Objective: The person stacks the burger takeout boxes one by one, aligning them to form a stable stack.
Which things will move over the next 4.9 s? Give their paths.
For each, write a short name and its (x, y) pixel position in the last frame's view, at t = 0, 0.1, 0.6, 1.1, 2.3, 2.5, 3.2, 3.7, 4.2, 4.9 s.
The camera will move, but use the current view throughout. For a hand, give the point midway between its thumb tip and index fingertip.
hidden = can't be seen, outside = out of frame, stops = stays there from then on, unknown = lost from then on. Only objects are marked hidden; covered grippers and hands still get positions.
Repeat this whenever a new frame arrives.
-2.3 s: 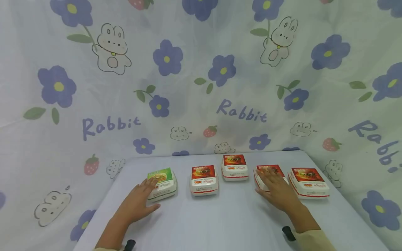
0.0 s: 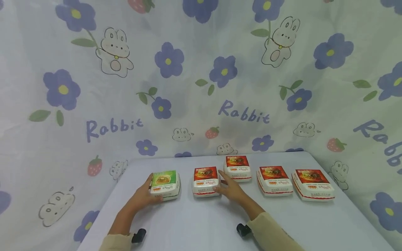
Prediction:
green-topped burger box: (165, 185) (166, 185) (168, 183) (173, 180) (175, 178) (176, 177) (191, 171) (202, 174) (205, 172) (209, 176)
red-topped burger box: (207, 181) (206, 182) (206, 181) (206, 183) (210, 190) (211, 191) (213, 198) stops
left hand: (150, 188) (150, 187) (154, 187) (157, 185) (162, 182) (163, 180) (178, 176) (189, 177) (189, 177) (192, 182)
right hand: (208, 180) (208, 181) (206, 183) (207, 186) (210, 194) (211, 195) (211, 183) (209, 180) (213, 176) (218, 179)

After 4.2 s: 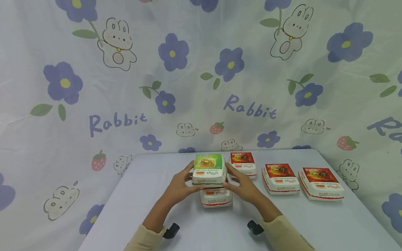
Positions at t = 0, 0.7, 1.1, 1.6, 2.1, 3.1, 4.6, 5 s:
green-topped burger box: (209, 169) (213, 173) (214, 175) stops
left hand: (192, 174) (195, 179) (197, 182) stops
right hand: (217, 173) (222, 177) (223, 179) (224, 181) unknown

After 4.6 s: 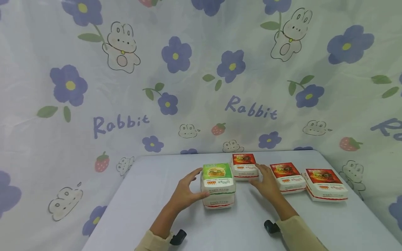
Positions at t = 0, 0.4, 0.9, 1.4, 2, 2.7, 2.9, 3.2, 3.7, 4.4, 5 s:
red-topped burger box: (244, 166) (244, 166) (243, 166) (242, 166) (243, 167) (245, 158) (245, 156) (244, 153) (240, 148) (232, 152) (225, 157)
right hand: (247, 173) (244, 170) (243, 170) (242, 170) (243, 169) (246, 162) (246, 159) (246, 157) (242, 152) (234, 156) (227, 159)

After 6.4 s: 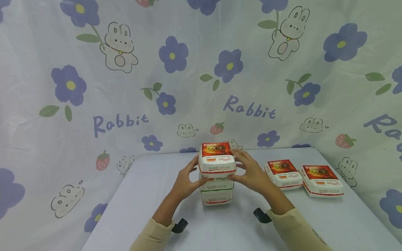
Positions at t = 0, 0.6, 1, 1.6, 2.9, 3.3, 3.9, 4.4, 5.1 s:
red-topped burger box: (284, 174) (284, 174) (284, 174) (284, 174) (284, 174) (284, 174) (281, 174) (277, 174) (269, 170)
right hand: (223, 165) (223, 168) (223, 169) (222, 169) (238, 166) (256, 165) (269, 168) (270, 172) (267, 176)

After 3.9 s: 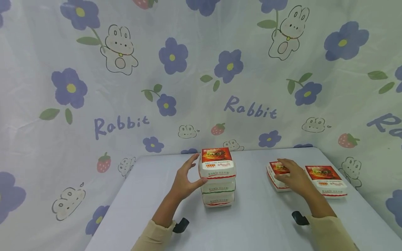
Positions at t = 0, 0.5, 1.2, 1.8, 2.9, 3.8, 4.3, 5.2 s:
red-topped burger box: (283, 175) (279, 174) (271, 171) (271, 171) (268, 160) (265, 148) (258, 138) (244, 137)
left hand: (197, 166) (197, 165) (199, 163) (200, 161) (202, 160) stops
right hand: (271, 168) (272, 173) (268, 177) (269, 175) (268, 164) (264, 151) (257, 143) (244, 141)

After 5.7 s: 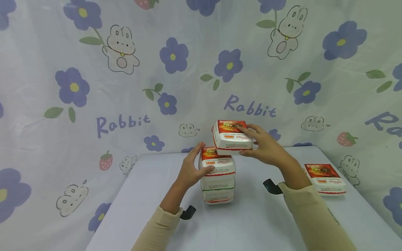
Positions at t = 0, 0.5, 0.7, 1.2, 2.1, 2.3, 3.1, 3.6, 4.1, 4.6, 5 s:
red-topped burger box: (232, 137) (224, 138) (222, 140) (219, 142) (217, 144) stops
right hand: (233, 141) (225, 142) (222, 143) (220, 145) stops

